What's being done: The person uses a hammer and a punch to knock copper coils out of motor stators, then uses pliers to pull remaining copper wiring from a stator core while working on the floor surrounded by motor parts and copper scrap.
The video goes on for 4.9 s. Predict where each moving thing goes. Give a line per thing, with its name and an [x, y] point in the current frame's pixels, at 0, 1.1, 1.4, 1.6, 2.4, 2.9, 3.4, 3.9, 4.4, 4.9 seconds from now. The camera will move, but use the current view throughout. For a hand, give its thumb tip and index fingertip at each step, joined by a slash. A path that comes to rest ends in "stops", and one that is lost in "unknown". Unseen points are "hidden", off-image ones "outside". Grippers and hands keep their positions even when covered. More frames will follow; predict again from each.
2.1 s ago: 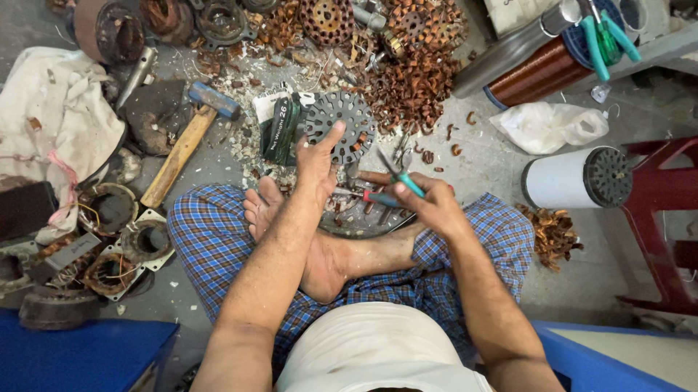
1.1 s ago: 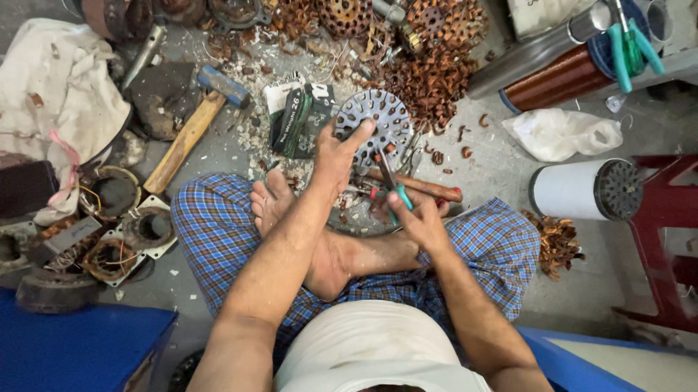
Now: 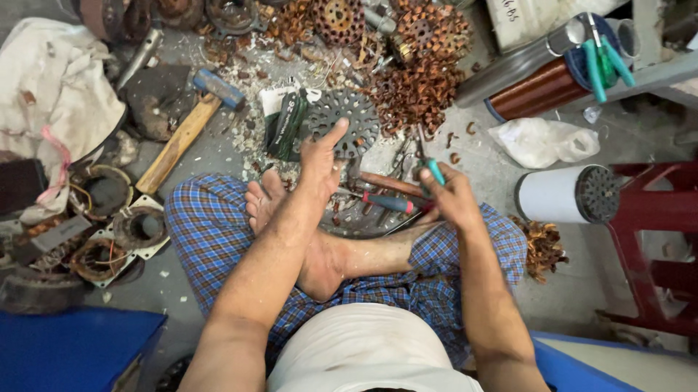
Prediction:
grey slotted stator core: [342, 124] [359, 127] [341, 122] [342, 119] [323, 123] [323, 130] [196, 266] outside outside outside
teal-handled long-nose pliers: [430, 163] [393, 192] [440, 146] [459, 111] [394, 170] [390, 160] [382, 147] [378, 136] [376, 137] [375, 169]
left hand: [344, 125]/[335, 118] [352, 126]/[346, 125] [340, 121]/[329, 117] [342, 120]/[335, 116] [301, 116]/[305, 104] [316, 120]/[312, 108] [185, 283]/[174, 273] outside outside outside
right hand: [423, 176]/[421, 178] [412, 181]/[381, 180] [441, 163]/[428, 178] [450, 127]/[457, 130] [378, 172]/[385, 163] [382, 166]/[390, 163] [371, 155]/[377, 150] [368, 152]/[376, 137] [366, 153]/[369, 141] [366, 178]/[371, 170]

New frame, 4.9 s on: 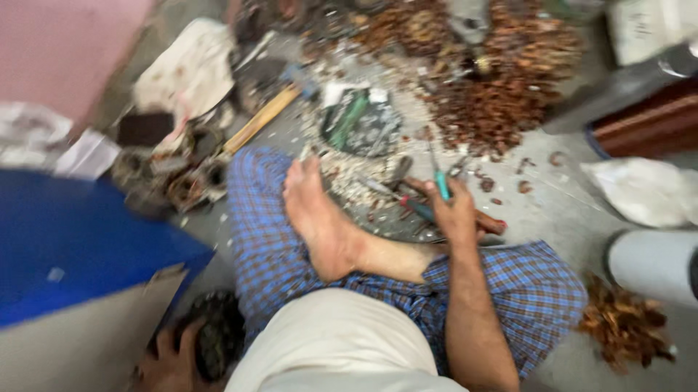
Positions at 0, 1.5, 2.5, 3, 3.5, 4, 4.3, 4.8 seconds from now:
teal-handled long-nose pliers: [440, 177] [466, 171] stops
copper-wound round stator: [423, 27] [451, 3] [398, 86] [404, 82] [409, 96] stops
chisel with red and dark green handle: [407, 201] [407, 201] [407, 201] [407, 201] [421, 198] [443, 193] [456, 152] [502, 80]
dark green and white printed packet: [358, 120] [398, 91] [398, 136] stops
left hand: [225, 363]/[199, 306] [394, 122]/[389, 100] [396, 138]/[397, 115] [414, 124]/[417, 103] [404, 125]/[404, 103] [406, 131]/[412, 107] stops
right hand: [428, 184]/[437, 181] [472, 43]/[493, 0] [416, 117]/[424, 102] [424, 128]/[434, 107] [434, 210]/[434, 200] [447, 193]/[439, 174] [443, 170]/[448, 154] [477, 107]/[498, 96]

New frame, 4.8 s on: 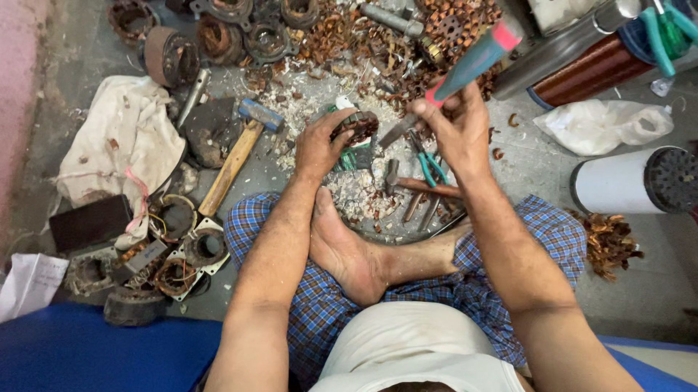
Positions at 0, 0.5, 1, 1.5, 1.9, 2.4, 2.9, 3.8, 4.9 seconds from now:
chisel with red and dark green handle: [445, 89] [440, 67] [400, 73] [394, 76] [387, 77] [424, 58] [433, 77] [391, 66] [374, 78]
left hand: [355, 135]/[353, 110] [352, 135]/[353, 110] [352, 135]/[353, 109] [352, 135]/[353, 109] [352, 136]/[351, 104] [341, 130]/[345, 100] [342, 130]/[345, 100] [346, 130]/[353, 104] [353, 132]/[352, 108]
right hand: [421, 104]/[437, 87] [410, 84]/[437, 65] [373, 87]/[404, 62] [368, 91]/[400, 63] [362, 93]/[394, 68] [398, 67]/[423, 53] [405, 81]/[424, 57] [375, 88]/[373, 65] [367, 100]/[362, 83]

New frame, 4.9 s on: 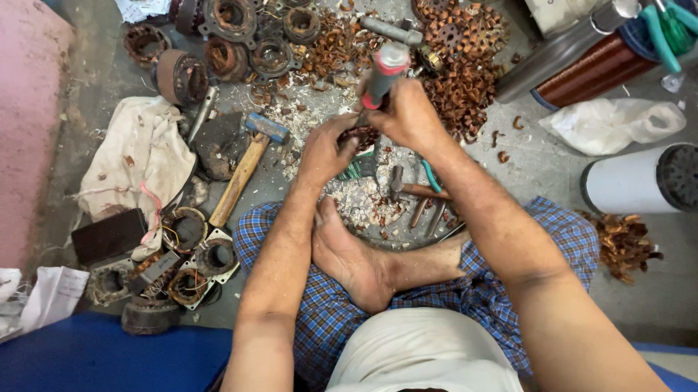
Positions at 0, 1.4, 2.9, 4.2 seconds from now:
chisel with red and dark green handle: [377, 90] [349, 99] [347, 95] [407, 168]
small hammer with reddish-brown handle: [430, 192] [456, 166] [602, 102] [439, 198]
left hand: [360, 143]/[358, 120] [361, 131]/[342, 122] [353, 133]/[339, 125] [341, 142]/[352, 122]
right hand: [372, 112]/[366, 95] [469, 182]/[454, 155] [538, 128]/[553, 80] [398, 175]/[413, 159]

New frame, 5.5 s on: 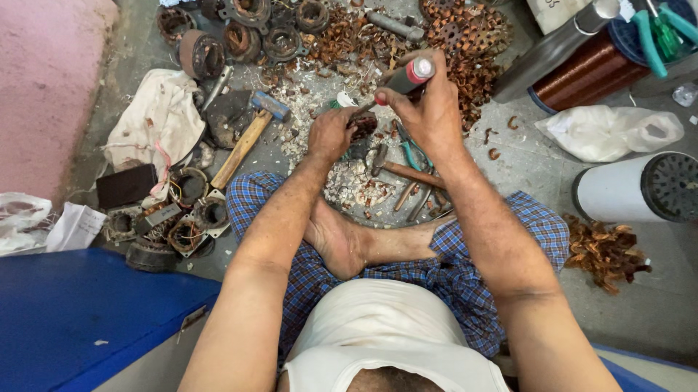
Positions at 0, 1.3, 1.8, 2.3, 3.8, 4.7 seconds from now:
chisel with red and dark green handle: [390, 90] [374, 80] [367, 77] [354, 80] [364, 90] [354, 72]
small hammer with reddish-brown handle: [417, 175] [417, 175] [417, 175] [417, 175] [597, 103] [429, 184]
left hand: [355, 132]/[356, 112] [367, 124]/[359, 118] [366, 116]/[353, 111] [364, 116]/[352, 118] [364, 120]/[349, 121] [360, 115]/[348, 116]
right hand: [377, 92]/[406, 63] [358, 89]/[379, 58] [354, 86]/[378, 47] [425, 173]/[420, 161] [465, 131]/[463, 78] [383, 166]/[393, 155]

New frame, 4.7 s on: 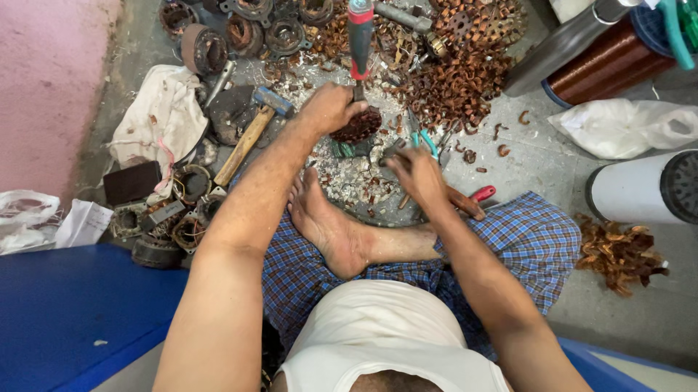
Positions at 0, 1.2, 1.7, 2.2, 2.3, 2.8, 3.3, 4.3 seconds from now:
chisel with red and dark green handle: [360, 65] [318, 38] [318, 35] [327, 39] [335, 40] [415, 65] [393, 131] [403, 78]
small hammer with reddish-brown handle: [434, 185] [408, 154] stops
small clump of copper coil: hidden [357, 138] [490, 64] hidden hidden hidden hidden hidden
left hand: [365, 110]/[353, 112] [349, 81]/[334, 76] [351, 78]/[344, 78] [356, 87]/[342, 83] [357, 92]/[349, 89] [369, 95]/[358, 103] [358, 120]/[348, 99] [354, 124]/[356, 101]
right hand: [387, 163]/[398, 152] [352, 133]/[350, 133] [480, 72]/[484, 57] [394, 66]/[404, 43] [343, 79]/[357, 51] [395, 96]/[405, 83] [375, 143]/[384, 135] [378, 97]/[390, 79]

